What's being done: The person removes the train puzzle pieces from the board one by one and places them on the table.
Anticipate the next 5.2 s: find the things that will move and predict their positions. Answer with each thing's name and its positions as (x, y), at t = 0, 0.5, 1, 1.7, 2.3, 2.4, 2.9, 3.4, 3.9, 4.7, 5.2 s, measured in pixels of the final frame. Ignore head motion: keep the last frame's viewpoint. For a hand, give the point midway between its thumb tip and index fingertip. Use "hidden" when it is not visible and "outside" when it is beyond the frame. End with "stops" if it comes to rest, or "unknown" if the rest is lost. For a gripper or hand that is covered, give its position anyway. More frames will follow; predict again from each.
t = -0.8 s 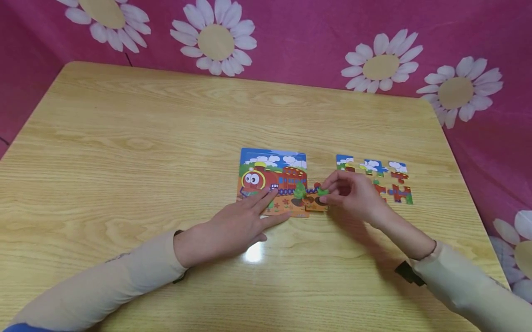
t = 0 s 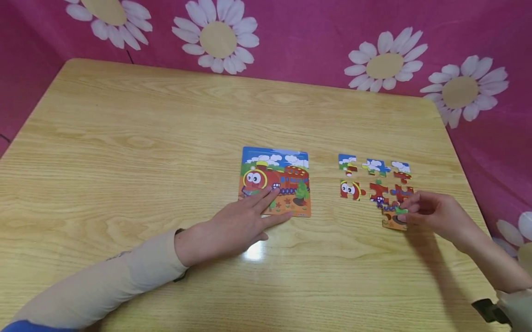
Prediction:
corner puzzle piece with tree and orange ground: (394, 218) (409, 221) stops
edge puzzle piece with cactus and train wheels: (276, 206) (276, 206) (276, 206) (276, 206) (275, 198) (275, 198) (277, 199) (302, 200) (342, 209) (380, 221) (378, 220)
left hand: (282, 223) (282, 223) (282, 223) (271, 224) stops
right hand: (399, 210) (411, 214) (409, 208) (315, 186) (291, 186) (289, 187) (285, 190) (311, 191) (349, 199) (384, 211) (373, 206)

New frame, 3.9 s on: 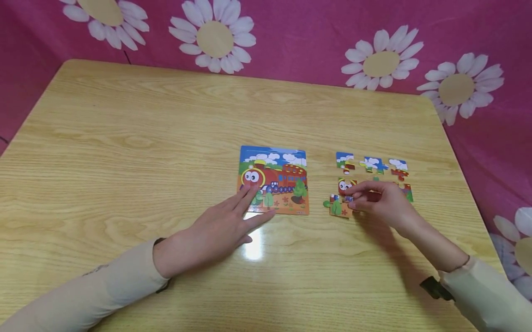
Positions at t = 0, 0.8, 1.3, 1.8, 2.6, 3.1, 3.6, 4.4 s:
edge puzzle piece with cactus and train wheels: (339, 207) (377, 218) (376, 217) (377, 217) (380, 216) (380, 216) hidden hidden
corner puzzle piece with green bush: (254, 202) (254, 202) (254, 202) (254, 202) (253, 197) (255, 198) (294, 194) (348, 213)
right hand: (346, 197) (382, 208) (370, 204) (315, 186) (268, 183) (261, 185) (300, 178) (352, 200)

